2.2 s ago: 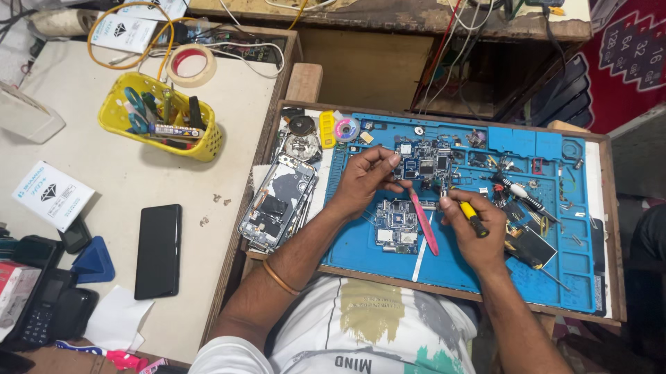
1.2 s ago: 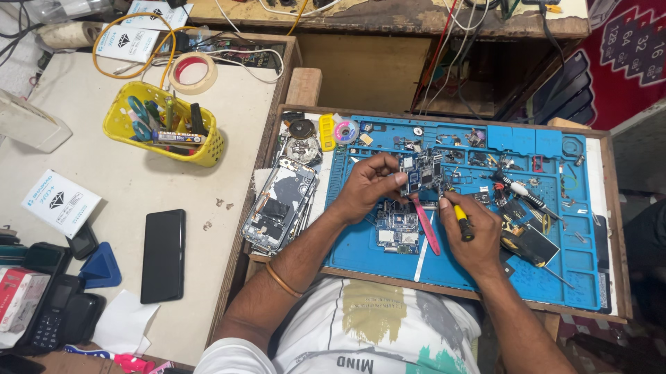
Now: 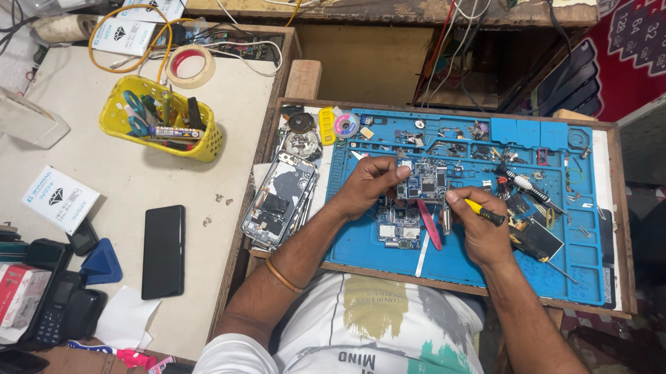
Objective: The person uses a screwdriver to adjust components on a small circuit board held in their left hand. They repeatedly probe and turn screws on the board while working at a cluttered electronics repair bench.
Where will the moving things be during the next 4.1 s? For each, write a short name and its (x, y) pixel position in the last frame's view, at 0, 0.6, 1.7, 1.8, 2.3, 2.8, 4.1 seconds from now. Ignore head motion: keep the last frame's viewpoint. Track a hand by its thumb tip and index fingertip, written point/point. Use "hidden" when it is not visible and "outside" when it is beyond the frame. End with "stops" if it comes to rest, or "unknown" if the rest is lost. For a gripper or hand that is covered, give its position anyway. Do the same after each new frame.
yellow and black screwdriver: (477, 208) (464, 210) (467, 209) (474, 205) (454, 216) (476, 209) (472, 209)
left hand: (405, 171)/(392, 189) (398, 160)/(385, 181) (402, 165)/(407, 147) (404, 170)/(412, 152) (404, 174)/(397, 162) (403, 175)/(394, 175) (406, 194)/(393, 189)
right hand: (450, 196)/(443, 199) (436, 207)/(435, 203) (442, 201)/(440, 194) (450, 198)/(447, 190) (428, 215)/(427, 218) (454, 200)/(450, 199) (450, 206)/(454, 190)

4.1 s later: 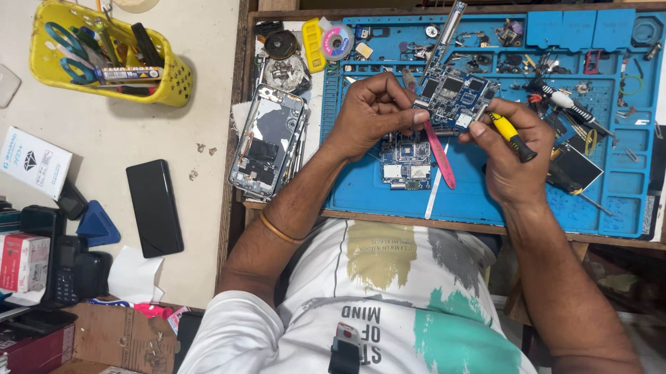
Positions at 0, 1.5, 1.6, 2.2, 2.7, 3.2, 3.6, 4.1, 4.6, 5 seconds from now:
blue circuit board with metal antenna: (454, 98) (452, 106) (453, 105) (453, 107) (456, 108) (454, 108) (453, 110) (457, 116) (461, 123) (463, 126)
yellow and black screwdriver: (506, 129) (507, 133) (507, 134) (507, 134) (512, 131) (507, 136) (509, 135) (517, 136) (524, 135) (525, 134)
left hand: (419, 115)/(402, 110) (416, 116)/(410, 97) (416, 117)/(410, 98) (416, 119)/(414, 95) (414, 119)/(415, 91) (413, 116)/(412, 98) (413, 115)/(413, 101) (415, 118)/(415, 111) (424, 133)/(422, 130) (430, 142)/(427, 126)
right hand: (476, 126)/(484, 104) (474, 130)/(482, 110) (475, 131)/(483, 110) (483, 126)/(480, 113) (496, 126)/(486, 111) (479, 131)/(476, 113) (491, 124)/(477, 118) (499, 122)/(488, 119) (500, 118)/(491, 126) (500, 118)/(491, 124)

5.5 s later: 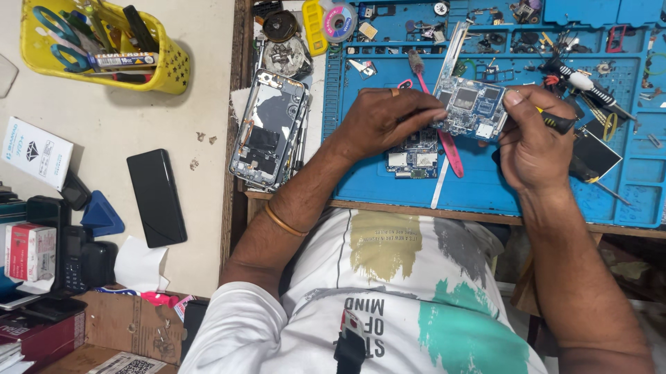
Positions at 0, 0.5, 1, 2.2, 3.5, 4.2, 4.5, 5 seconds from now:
blue circuit board with metal antenna: (471, 107) (465, 89) (457, 81) (458, 78) (462, 78) (443, 95) (444, 88) (448, 92)
yellow and black screwdriver: (541, 113) (533, 110) (513, 119) (508, 124) (514, 125) (496, 134) (491, 132) (490, 135)
left hand: (438, 121)/(438, 109) (442, 122)/(439, 75) (450, 124)/(433, 36) (437, 119)/(432, 46) (442, 125)/(430, 50) (418, 84)/(427, 66) (412, 78)/(416, 67) (418, 83)/(417, 78)
right hand: (513, 96)/(502, 100) (510, 93)/(498, 93) (488, 104)/(488, 96) (479, 113)/(485, 105) (491, 109)/(487, 116) (468, 121)/(468, 126) (465, 124)/(465, 116) (455, 132)/(461, 124)

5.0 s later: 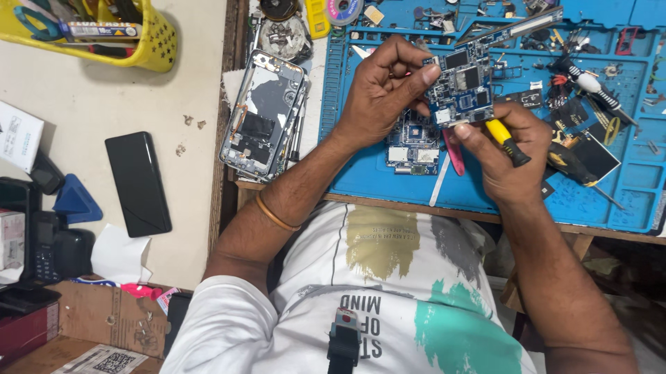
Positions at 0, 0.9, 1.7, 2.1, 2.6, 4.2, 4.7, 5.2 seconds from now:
blue circuit board with metal antenna: (460, 85) (431, 108) (467, 71) (484, 62) (475, 66) (459, 76) stops
yellow and black screwdriver: (499, 133) (536, 123) (564, 125) (575, 119) (556, 124) (533, 120) (532, 123) (535, 127)
left hand: (430, 74)/(428, 68) (429, 72)/(435, 70) (419, 60)/(440, 54) (430, 85)/(442, 50) (432, 84)/(436, 58) unknown
right hand: (463, 128)/(470, 120) (499, 108)/(506, 103) (542, 96)/(544, 102) (557, 87)/(558, 97) (538, 101)/(544, 96) (507, 106)/(492, 108) (505, 111)/(492, 111) (506, 113)/(495, 114)

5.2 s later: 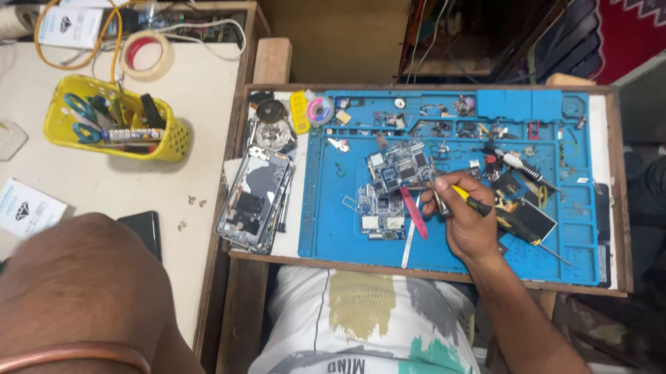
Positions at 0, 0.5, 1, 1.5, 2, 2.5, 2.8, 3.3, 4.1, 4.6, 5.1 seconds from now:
blue circuit board with metal antenna: (402, 166) (405, 160) (398, 165) (388, 158) (399, 150) (393, 149) (391, 150) (389, 152) (393, 151) (389, 146) (391, 146)
yellow and black screwdriver: (463, 195) (466, 192) (460, 190) (456, 190) (469, 188) (460, 186) (457, 187) (452, 190) stops
left hand: (98, 242)/outside (339, 181)/(302, 133) (402, 194)/(380, 139) (398, 192)/(373, 136) (367, 163)/(370, 134) (362, 154)/(364, 135) (361, 153)/(363, 136) (368, 158)/(378, 141) (369, 159)/(379, 170) (361, 152)/(369, 163) (362, 153)/(370, 166)
right hand: (440, 186)/(433, 188) (446, 180)/(436, 182) (436, 178)/(426, 181) (431, 180)/(430, 170) (447, 172)/(447, 164) (434, 176)/(434, 168) (430, 178)/(430, 169) (427, 181)/(427, 172) (431, 179)/(434, 170) (425, 183)/(431, 170) (426, 184)/(431, 173)

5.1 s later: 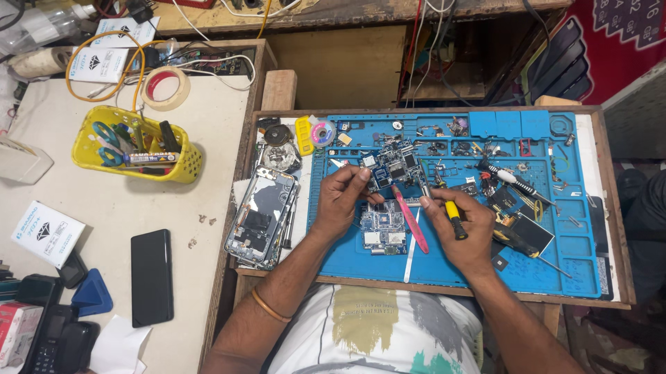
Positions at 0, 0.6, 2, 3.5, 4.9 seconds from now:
blue circuit board with metal antenna: (392, 166) (379, 183) (367, 175) (376, 183) (376, 183)
yellow and black screwdriver: (453, 211) (441, 218) (449, 225) (449, 237) (439, 245)
left hand: (365, 173)/(372, 185) (356, 200)/(384, 157) (335, 160)/(393, 166) (343, 165)/(397, 175) (343, 169)/(397, 174)
right hand: (427, 202)/(431, 192) (418, 211)/(416, 202) (434, 214)/(424, 200) (431, 223)/(430, 214) (421, 231)/(420, 223)

